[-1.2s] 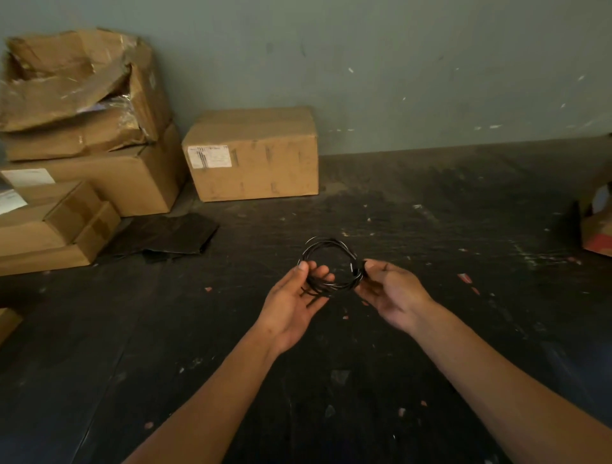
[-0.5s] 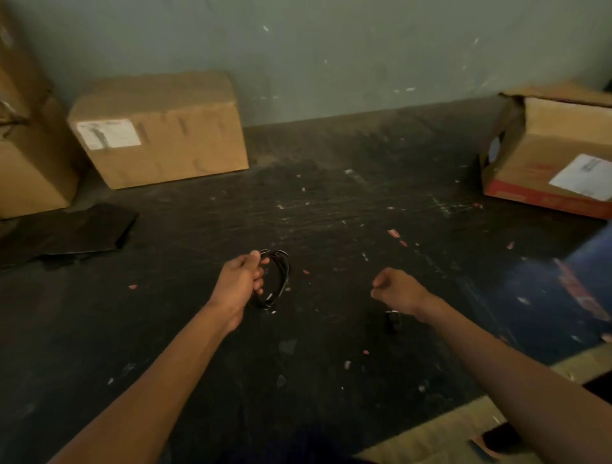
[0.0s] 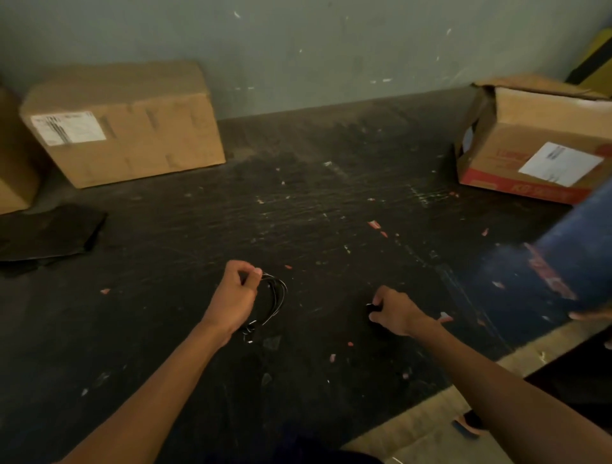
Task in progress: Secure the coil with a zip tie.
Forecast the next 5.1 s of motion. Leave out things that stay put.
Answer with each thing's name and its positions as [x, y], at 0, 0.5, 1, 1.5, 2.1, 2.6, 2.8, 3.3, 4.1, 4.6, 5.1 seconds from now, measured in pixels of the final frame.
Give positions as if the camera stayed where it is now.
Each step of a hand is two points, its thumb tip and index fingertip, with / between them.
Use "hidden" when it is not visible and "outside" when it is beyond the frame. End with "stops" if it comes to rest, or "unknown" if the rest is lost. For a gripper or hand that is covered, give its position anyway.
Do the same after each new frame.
coiled black cable: [263, 302] [261, 305] [235, 283] [218, 276] [222, 263] [233, 257] [230, 256] [216, 266] [229, 277] [234, 279] [235, 274]
small black zip tie: [371, 308] [294, 275] [236, 251] [222, 246] [226, 237] hidden hidden hidden [222, 250] [227, 250] [241, 241]
left hand: [258, 267]/[259, 268] [253, 270]/[265, 276] [230, 252]/[245, 261] [206, 239]/[223, 241] [209, 230]/[213, 217] [223, 238]/[224, 237] [223, 242]/[224, 241] [212, 250]/[206, 240] [224, 257]/[228, 251] [224, 260]/[233, 253] [228, 264]/[227, 250]
right hand: [372, 314]/[375, 303] [303, 282]/[293, 270] [245, 259]/[237, 253] [242, 256]/[236, 253] [232, 256]/[230, 252] [221, 265]/[220, 268] [224, 259]/[219, 259] [229, 262]/[226, 251] [232, 249]/[224, 247] [232, 250]/[231, 241] [248, 238]/[244, 242]

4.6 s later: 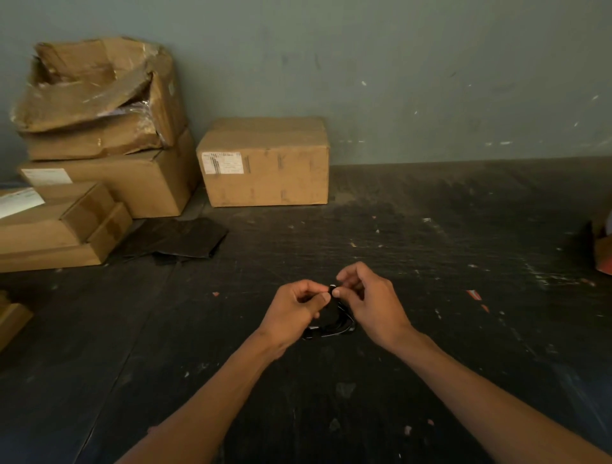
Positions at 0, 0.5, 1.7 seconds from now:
small black zip tie: [332, 289] [345, 283] hidden
left hand: [326, 297]/[334, 293] [327, 301]/[328, 288] [296, 313]/[298, 302]
right hand: [334, 290]/[335, 281] [349, 282]/[346, 285] [342, 322]/[339, 312]

